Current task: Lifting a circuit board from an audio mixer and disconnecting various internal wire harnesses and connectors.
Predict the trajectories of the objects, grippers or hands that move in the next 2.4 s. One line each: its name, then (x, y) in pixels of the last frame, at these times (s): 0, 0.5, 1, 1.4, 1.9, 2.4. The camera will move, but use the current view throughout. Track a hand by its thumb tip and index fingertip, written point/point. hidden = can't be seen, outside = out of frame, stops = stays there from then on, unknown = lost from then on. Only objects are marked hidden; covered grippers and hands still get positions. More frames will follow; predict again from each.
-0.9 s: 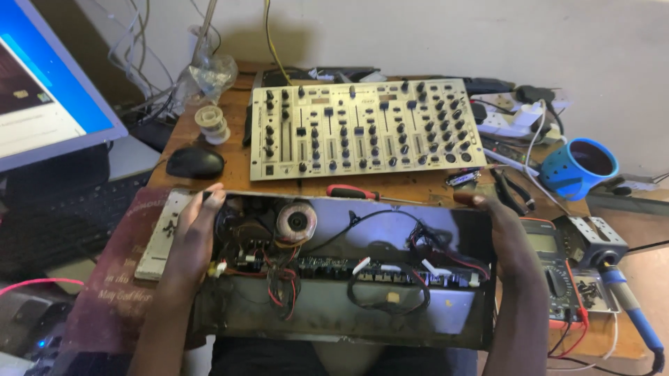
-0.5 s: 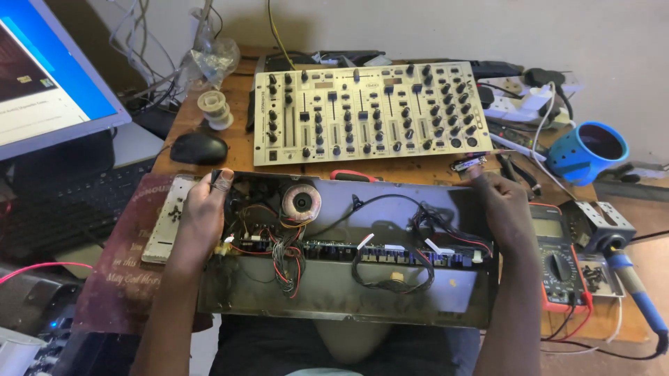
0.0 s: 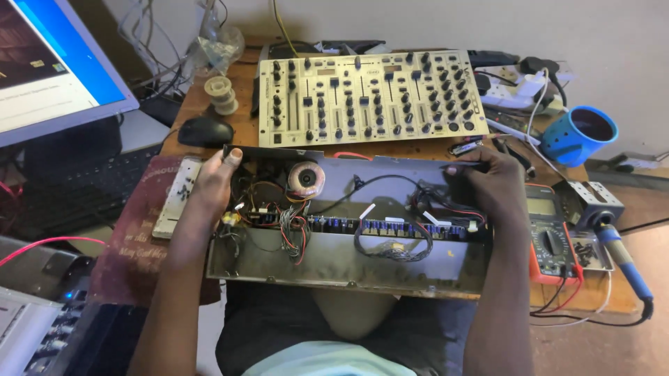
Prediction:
left hand: (227, 154)/(235, 164) (234, 172)/(252, 164) (229, 175)/(243, 170) (225, 175)/(231, 162) (224, 164)/(239, 166) (212, 173)/(223, 162)
right hand: (447, 171)/(453, 165) (416, 178)/(412, 165) (392, 175)/(386, 164) (392, 168)/(393, 162) (402, 167)/(396, 161) (402, 163)/(399, 158)

